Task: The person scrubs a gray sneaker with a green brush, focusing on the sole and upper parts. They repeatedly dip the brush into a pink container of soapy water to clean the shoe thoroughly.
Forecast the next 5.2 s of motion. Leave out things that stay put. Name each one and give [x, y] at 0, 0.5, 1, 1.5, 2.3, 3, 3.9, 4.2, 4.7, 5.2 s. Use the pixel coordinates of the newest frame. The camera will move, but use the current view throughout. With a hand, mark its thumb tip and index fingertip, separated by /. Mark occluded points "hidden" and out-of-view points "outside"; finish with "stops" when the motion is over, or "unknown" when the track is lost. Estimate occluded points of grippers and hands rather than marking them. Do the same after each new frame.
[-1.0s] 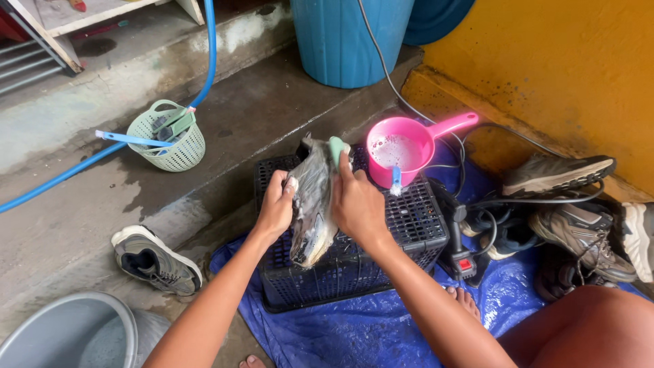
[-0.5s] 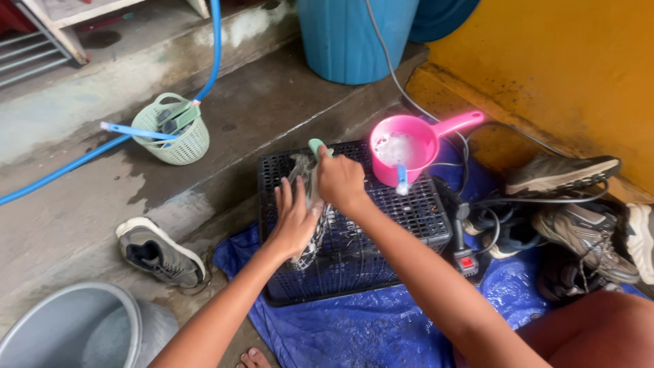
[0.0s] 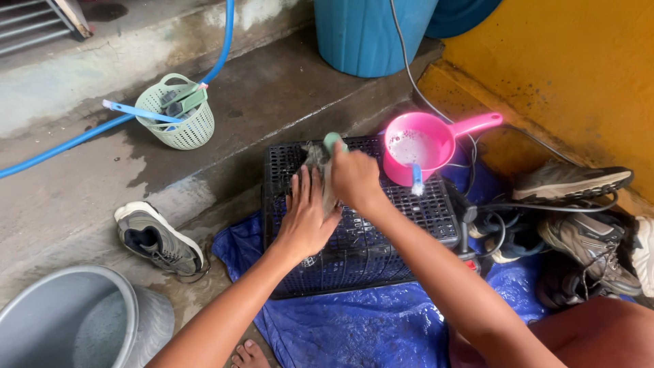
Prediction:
green scrub brush: [333, 144] [331, 163] [342, 156] [336, 139] [335, 166] [337, 130] [360, 161] [375, 192] [373, 192] [364, 188]
left hand: [341, 211]/[315, 171] [336, 213]/[326, 170] [339, 222]/[324, 169] [338, 222]/[325, 170] [333, 221]/[325, 169] [332, 220]/[320, 167] [324, 238]/[324, 167] [330, 219]/[334, 173] [307, 218]/[314, 177] [318, 224]/[316, 187]
right hand: [339, 162]/[338, 146] [333, 196]/[336, 167] [343, 181]/[349, 159] [329, 162]/[339, 140] [337, 188]/[339, 160] [339, 143]/[342, 134] [361, 169]/[363, 157] [391, 183]/[395, 198] [389, 185]/[398, 195] [378, 181]/[388, 191]

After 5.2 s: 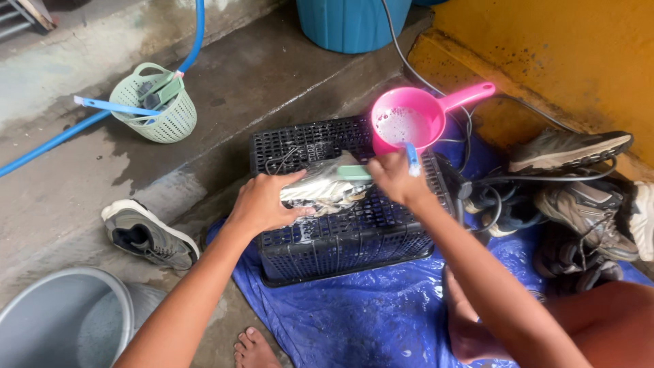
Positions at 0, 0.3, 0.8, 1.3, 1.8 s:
soapy gray sneaker: [311, 190] [309, 191] [311, 190] [310, 199] [321, 200]
green scrub brush: [355, 173] [342, 182] [355, 185] [330, 199] [335, 180]
small blue brush with white bristles: [412, 157] [412, 157] [438, 153] [443, 154] [443, 154]
left hand: [307, 213]/[304, 175] [308, 212]/[303, 174] [313, 212]/[304, 172] [302, 221]/[309, 182] [308, 218]/[317, 178]
right hand: [368, 165]/[380, 174] [352, 173]/[369, 183] [366, 169]/[380, 180] [325, 179]/[340, 181] [333, 158]/[351, 163]

